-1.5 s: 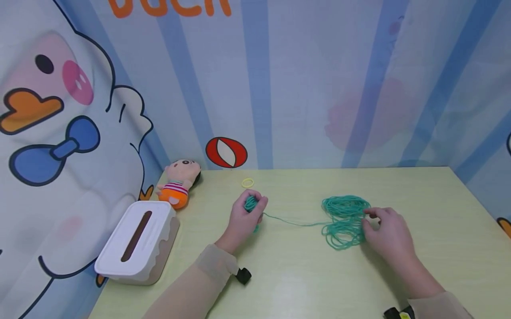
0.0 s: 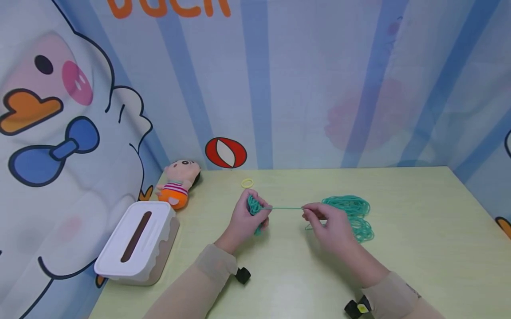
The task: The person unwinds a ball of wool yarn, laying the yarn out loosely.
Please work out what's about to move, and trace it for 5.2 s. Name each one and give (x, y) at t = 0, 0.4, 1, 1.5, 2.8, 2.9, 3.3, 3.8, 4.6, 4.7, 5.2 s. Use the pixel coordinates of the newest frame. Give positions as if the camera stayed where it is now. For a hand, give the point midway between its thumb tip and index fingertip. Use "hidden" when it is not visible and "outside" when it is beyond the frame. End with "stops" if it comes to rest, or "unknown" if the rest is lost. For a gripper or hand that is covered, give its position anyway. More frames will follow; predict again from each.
right hand: (299, 207) (321, 208) (346, 210) (340, 216) (295, 202) (301, 203) (324, 204) (346, 208) (353, 219) (350, 218) (336, 227)

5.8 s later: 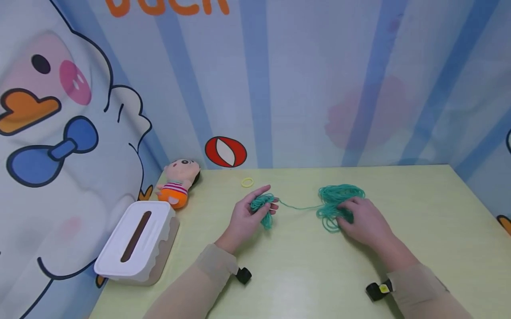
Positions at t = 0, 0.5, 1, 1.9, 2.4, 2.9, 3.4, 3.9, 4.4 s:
green yarn ball: (263, 207) (263, 207) (256, 210) (250, 209) (252, 209) (257, 211) (258, 211) (256, 211) (252, 206)
left hand: (270, 192) (271, 193) (270, 199) (262, 199) (264, 194) (270, 197) (271, 197) (271, 199) (265, 195)
right hand: (331, 209) (283, 198) (286, 203) (347, 207) (359, 215) (326, 204) (275, 202) (291, 203) (324, 203)

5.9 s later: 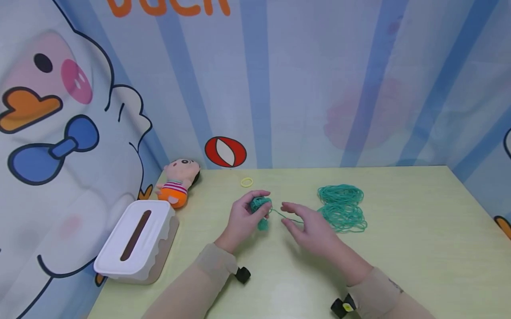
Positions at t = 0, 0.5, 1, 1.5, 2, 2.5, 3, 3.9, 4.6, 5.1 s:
green yarn ball: (259, 209) (258, 210) (256, 209) (254, 207) (259, 210) (252, 210) (250, 207) (254, 210) (257, 210) (260, 227)
right hand: (280, 208) (281, 207) (294, 207) (308, 208) (319, 206) (327, 206) (351, 208) (304, 205) (286, 209) (310, 208)

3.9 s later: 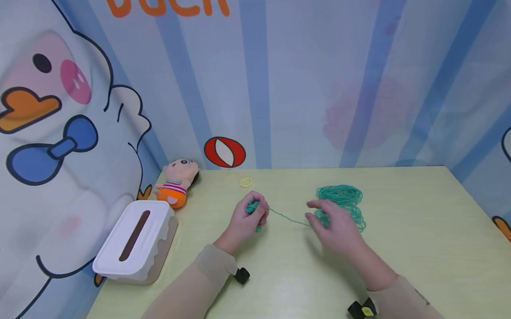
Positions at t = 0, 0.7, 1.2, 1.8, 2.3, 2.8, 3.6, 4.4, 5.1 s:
green yarn ball: (253, 210) (256, 211) (260, 227) (258, 227) (259, 215) (264, 215) (250, 212) (255, 211) (254, 210)
left hand: (265, 200) (269, 202) (270, 203) (273, 209) (271, 204) (266, 197) (256, 197) (267, 198) (266, 196)
right hand: (303, 205) (285, 210) (309, 208) (315, 205) (321, 203) (332, 205) (356, 212) (291, 206) (295, 207)

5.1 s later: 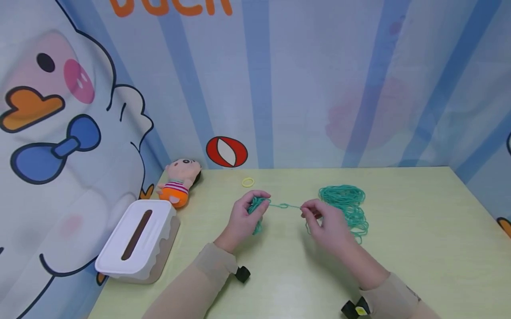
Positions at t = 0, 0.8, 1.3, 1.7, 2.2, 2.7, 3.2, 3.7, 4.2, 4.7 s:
green yarn ball: (256, 210) (256, 210) (257, 210) (260, 211) (262, 211) (262, 209) (260, 207) (257, 207) (261, 206) (266, 207)
right hand: (297, 207) (350, 214) (353, 223) (306, 206) (275, 206) (300, 203) (328, 205) (352, 209) (355, 220) (319, 208)

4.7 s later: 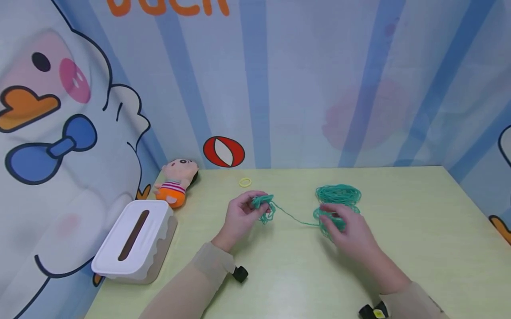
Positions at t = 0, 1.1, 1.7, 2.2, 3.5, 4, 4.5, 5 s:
right hand: (315, 208) (312, 198) (346, 206) (351, 221) (291, 206) (317, 197) (344, 203) (352, 220)

